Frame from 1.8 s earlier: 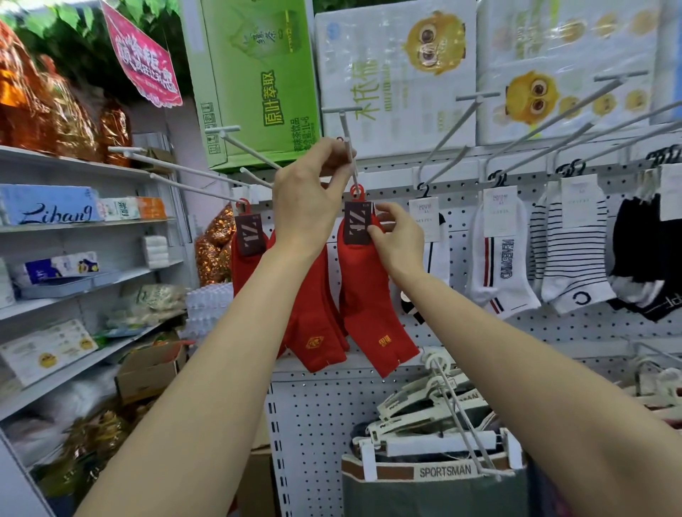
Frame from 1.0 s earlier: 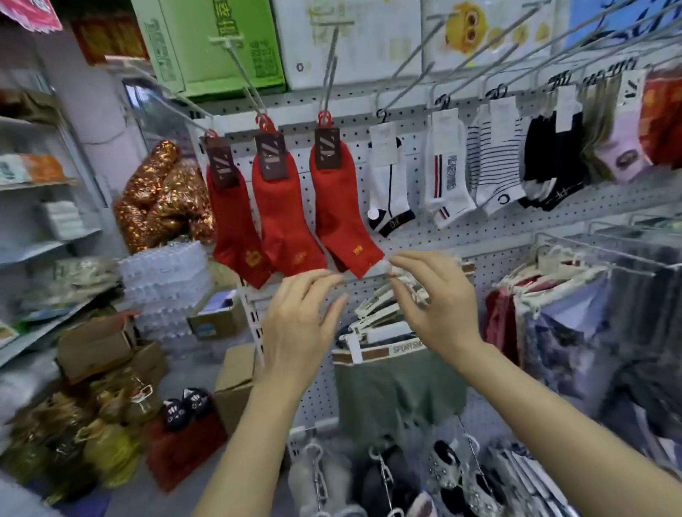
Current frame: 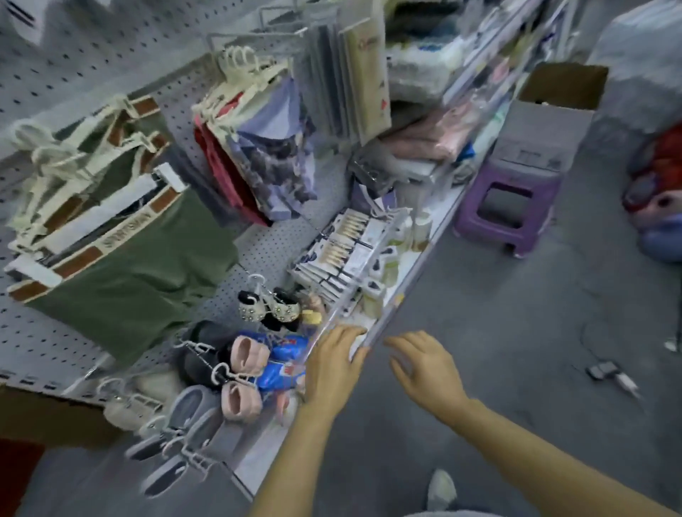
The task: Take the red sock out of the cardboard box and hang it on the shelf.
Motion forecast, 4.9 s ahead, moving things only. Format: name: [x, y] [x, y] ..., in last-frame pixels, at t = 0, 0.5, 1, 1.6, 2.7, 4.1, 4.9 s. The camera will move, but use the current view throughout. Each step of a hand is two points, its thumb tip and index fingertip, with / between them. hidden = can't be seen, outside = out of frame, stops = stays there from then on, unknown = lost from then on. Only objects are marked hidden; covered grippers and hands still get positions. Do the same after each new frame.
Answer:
red sock with large gold emblem: hidden hidden hidden hidden [542, 121] [550, 121] outside
red sock with small gold mark: hidden hidden hidden [534, 133] [534, 133] [571, 101] [596, 11]
left hand: [363, 346]/[362, 333] [438, 291]/[436, 287] [486, 199]/[488, 196] [554, 117]/[556, 108] [524, 131]/[524, 138] [530, 132]/[527, 133] outside
right hand: [393, 353]/[388, 342] [464, 314]/[463, 300] [509, 218]/[518, 203] [583, 132]/[590, 121] [562, 114]/[558, 112] [586, 73]/[585, 73] outside

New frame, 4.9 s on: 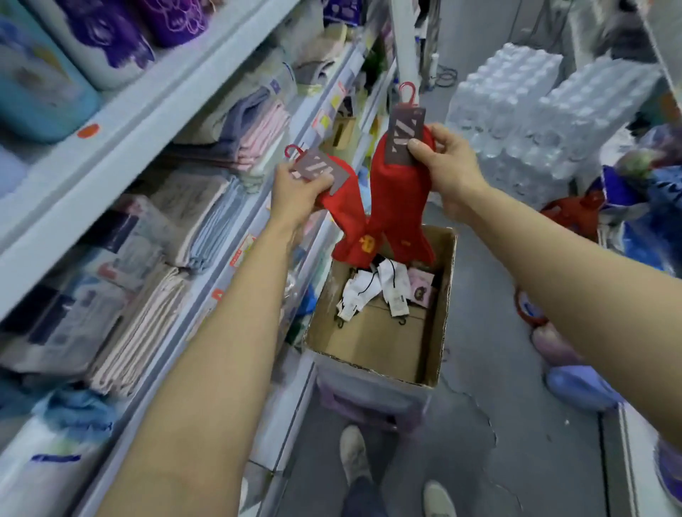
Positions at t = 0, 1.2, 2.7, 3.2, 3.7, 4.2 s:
red sock with small gold mark: [401, 192] outside hidden hidden hidden hidden

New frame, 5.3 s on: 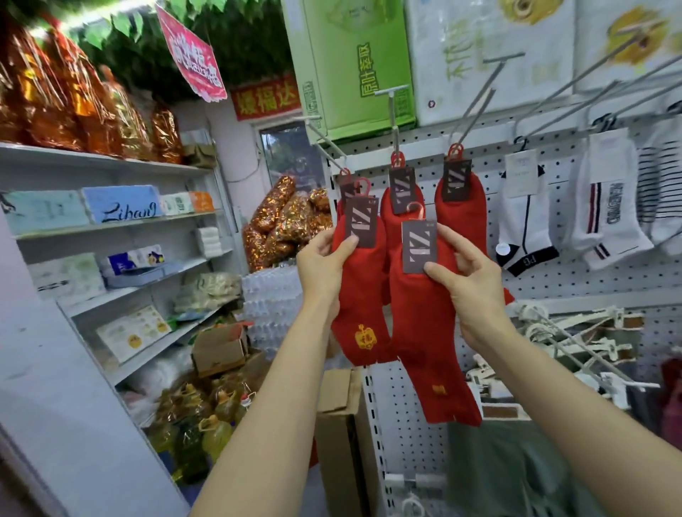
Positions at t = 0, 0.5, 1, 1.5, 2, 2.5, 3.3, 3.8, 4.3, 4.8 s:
red sock with large gold emblem: [360, 286] [361, 246] [356, 260] [356, 246] [351, 258] [346, 237] stops
red sock with small gold mark: [426, 318] [448, 304] [441, 304] [433, 303] [431, 307] [445, 298] [412, 254] [414, 253] [439, 246] [500, 265]
left hand: [356, 241]/[349, 228] [350, 199]/[345, 191] [343, 210]/[339, 203] [344, 203]/[339, 195] [339, 212]/[336, 208] [377, 173]/[368, 158] [401, 141]/[398, 133] [399, 142]/[401, 133] [403, 144]/[404, 132] [476, 117]/[470, 89]
right hand: [424, 268]/[434, 226] [449, 246]/[457, 201] [441, 248]/[449, 206] [428, 253]/[438, 210] [426, 253]/[436, 212] [442, 243]/[450, 202] [415, 207]/[417, 169] [416, 207]/[418, 167] [438, 198]/[447, 156] [502, 207]/[513, 165]

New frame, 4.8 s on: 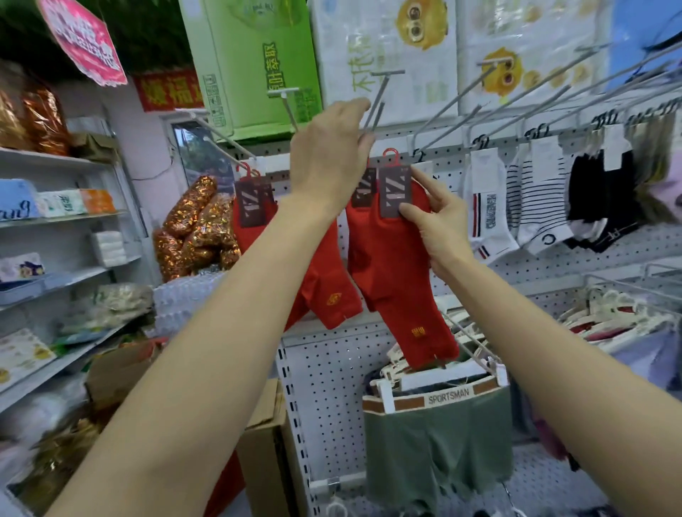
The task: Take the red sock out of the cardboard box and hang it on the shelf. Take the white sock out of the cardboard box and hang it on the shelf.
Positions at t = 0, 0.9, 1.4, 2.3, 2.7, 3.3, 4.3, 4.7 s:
red sock with small gold mark: [403, 267] [372, 248] [371, 250] [373, 241] [373, 241] [373, 241] hidden hidden
left hand: [370, 126]/[365, 100] [377, 124]/[375, 114] [373, 127]/[371, 115] [383, 320]/[377, 297] [421, 496]/[419, 463] outside outside outside
right hand: [400, 213]/[408, 174] [376, 203]/[377, 169] [375, 201]/[374, 173] [450, 308]/[453, 285] [507, 512]/[512, 478] outside outside outside

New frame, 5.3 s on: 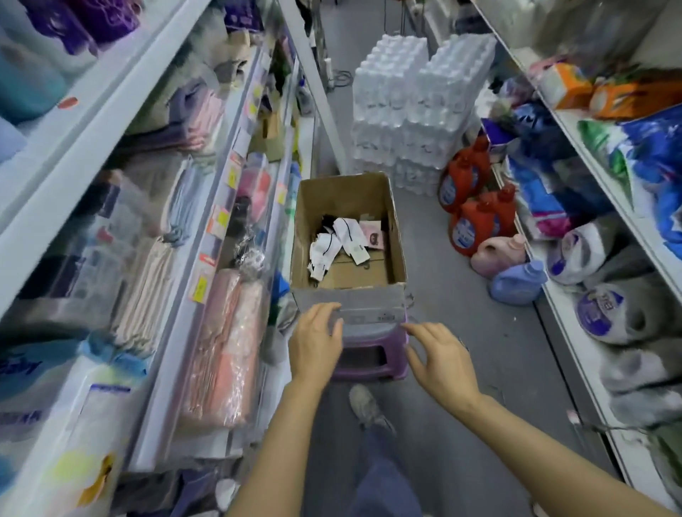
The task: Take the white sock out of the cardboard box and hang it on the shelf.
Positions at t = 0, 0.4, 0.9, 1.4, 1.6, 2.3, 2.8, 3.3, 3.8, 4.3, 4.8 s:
white sock with black line and cuff: [323, 253] [323, 253] [323, 253] [328, 239] [328, 237] [338, 243] [329, 226] [298, 234] [213, 401] outside hidden
white sock with black line and cuff: [351, 237] [351, 237] [351, 237] [351, 237] [349, 236] [340, 209] [343, 202] [335, 191] [258, 303] outside hidden
left hand: [336, 319]/[337, 305] [318, 263]/[326, 255] [326, 269]/[325, 263] [333, 252]/[334, 246] [339, 255]/[336, 249] [343, 245]/[340, 233] [317, 214]/[314, 206] [278, 213]/[247, 208] [162, 399]/[83, 436] unknown
right hand: [408, 352]/[406, 330] [375, 260]/[372, 245] [365, 250]/[362, 245] [360, 249]/[375, 239] [353, 253]/[375, 248] [356, 211]/[345, 216] [336, 198]/[336, 194] [312, 161]/[309, 166] [204, 273]/[185, 255] outside unknown

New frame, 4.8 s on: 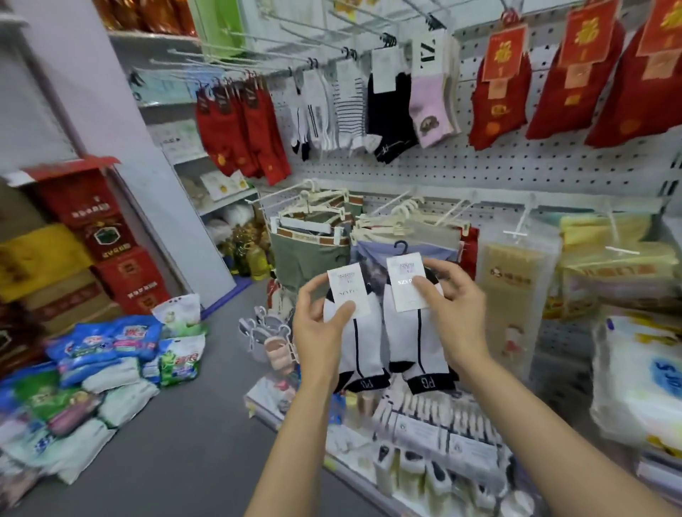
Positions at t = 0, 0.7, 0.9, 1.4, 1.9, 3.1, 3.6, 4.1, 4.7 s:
white sock with black line and cuff: [357, 333] [256, 259] [245, 224] [245, 157] [243, 150] [292, 125] [298, 124] [295, 123] [288, 121]
white sock with black line and cuff: [416, 328] [297, 256] [285, 233] [279, 160] [286, 125] [269, 119] hidden hidden hidden
left hand: [350, 304]/[331, 278] [247, 233]/[231, 210] [231, 195]/[217, 174] [233, 129]/[217, 108] [230, 126]/[220, 109] [245, 73]/[240, 61] [246, 68]/[246, 67] [245, 69]/[245, 66] [238, 129]/[239, 119]
right hand: [415, 277]/[419, 260] [292, 214]/[296, 201] [279, 192]/[279, 180] [271, 122]/[274, 111] [280, 92]/[283, 80] [280, 95]/[281, 80] [285, 92]/[288, 76] [281, 95]/[286, 79] [256, 135]/[259, 124]

